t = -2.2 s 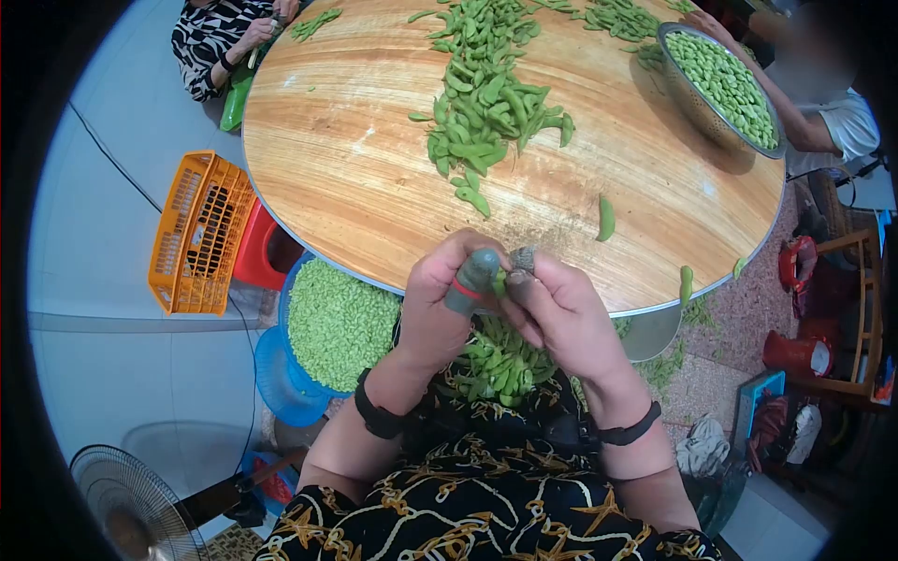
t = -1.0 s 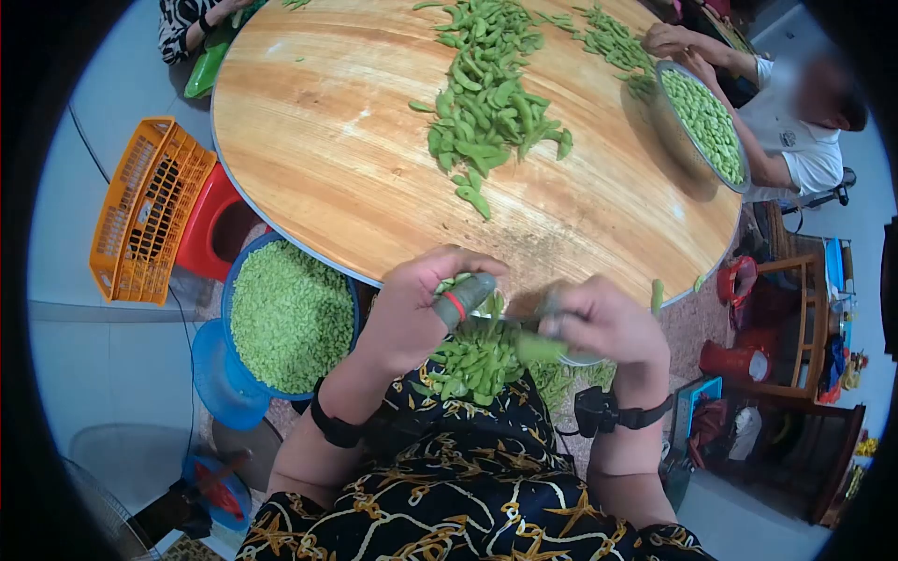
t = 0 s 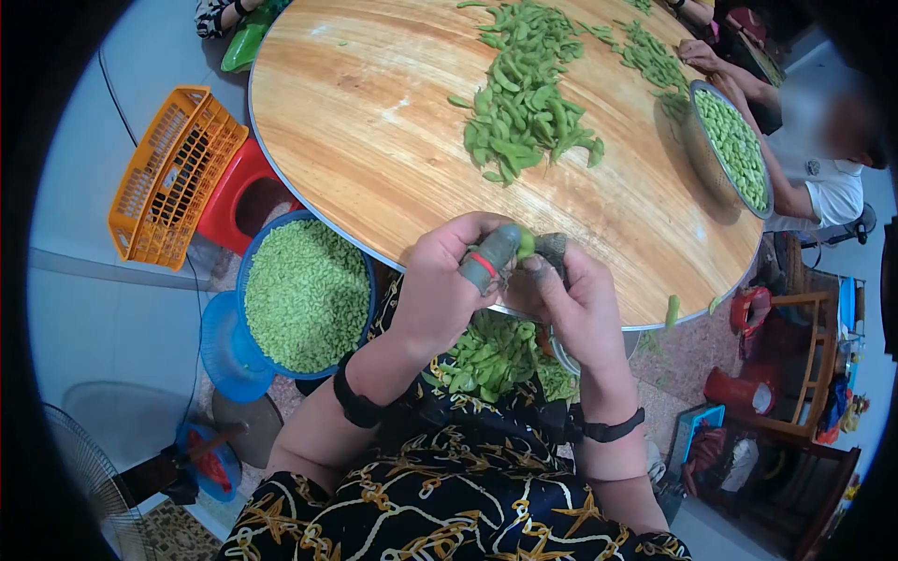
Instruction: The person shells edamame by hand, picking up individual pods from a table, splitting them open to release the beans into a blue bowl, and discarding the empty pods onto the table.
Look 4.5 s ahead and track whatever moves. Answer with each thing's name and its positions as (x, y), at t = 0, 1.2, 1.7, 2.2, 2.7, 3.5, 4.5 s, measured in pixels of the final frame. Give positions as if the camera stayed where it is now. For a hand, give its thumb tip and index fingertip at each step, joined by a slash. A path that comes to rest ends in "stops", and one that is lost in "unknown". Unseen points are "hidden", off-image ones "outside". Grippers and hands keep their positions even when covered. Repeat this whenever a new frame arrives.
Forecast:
green edamame pod: (596, 151) (596, 151) (596, 151) (596, 151) (573, 162) (537, 251) (525, 257)
left hand: (510, 247)/(517, 240) (520, 262)/(508, 248) (522, 264)/(514, 213) (496, 245)/(502, 228) (486, 222)/(493, 210) (519, 249)/(534, 240) (552, 276)/(547, 264)
right hand: (528, 267)/(525, 263) (531, 272)/(517, 274) (535, 249)/(541, 217) (534, 223)/(526, 217) (581, 171)/(597, 164) (577, 259)/(559, 258) (547, 284)/(547, 288)

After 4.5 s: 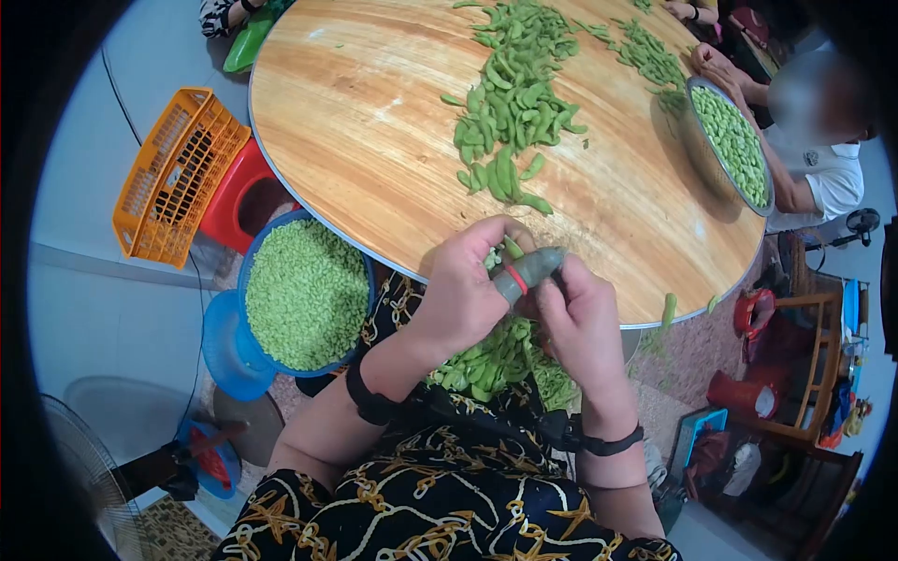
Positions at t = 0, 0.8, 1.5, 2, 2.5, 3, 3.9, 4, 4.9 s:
green edamame pod: (514, 251) (508, 240) (495, 293) hidden hidden hidden hidden hidden hidden
green edamame pod: (536, 205) (536, 205) (536, 205) (536, 205) (527, 208) (530, 234) (528, 246) (533, 266) (516, 258)
left hand: (539, 270)/(534, 258) (517, 256)/(514, 236) (484, 293)/(482, 274) (337, 301)/(344, 288) (314, 249)/(308, 222) (533, 263)/(528, 251) (532, 270)/(523, 257) (527, 261)/(526, 258) (515, 273)/(521, 231)
right hand: (535, 278)/(536, 283) (546, 268)/(546, 254) (511, 265)/(506, 246) (488, 361)/(480, 362) (547, 221)/(560, 209) (580, 259)/(559, 255) (554, 280)/(529, 286) (549, 283)/(526, 289) (531, 261)/(536, 235)

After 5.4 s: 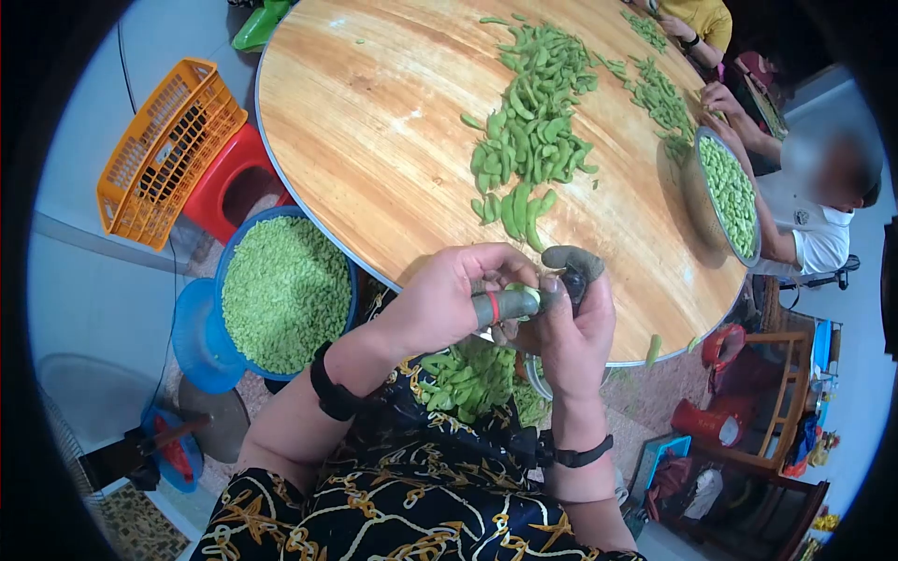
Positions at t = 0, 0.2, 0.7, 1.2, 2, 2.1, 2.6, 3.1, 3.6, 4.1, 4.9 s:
long green edamame pod: (532, 226) (532, 226) (532, 226) (532, 226) (502, 268) (503, 278) (498, 299) (521, 253) (538, 314) (531, 334) hidden
green edamame pod: (546, 202) (546, 202) (546, 202) (546, 202) (546, 202) (546, 202) (546, 202) (546, 202) (546, 202) (546, 202) (540, 224)
left hand: (531, 309)/(537, 287) (522, 294)/(537, 264) (535, 298)/(535, 278) (492, 238)/(506, 232) (522, 261)/(523, 260) (520, 251)/(524, 256) (531, 283)/(519, 282) (542, 283)/(535, 245) (555, 296)/(566, 257) (539, 312)/(545, 292) (498, 258)/(512, 246)
right hand: (548, 282)/(554, 258) (557, 271)/(563, 247) (553, 264)/(552, 243) (556, 260)/(571, 247) (541, 297)/(532, 309) (548, 297)/(530, 317) (544, 310)/(533, 336) (552, 288)/(547, 294) (569, 274)/(556, 267) (564, 287)/(561, 272) (566, 239)/(574, 228)

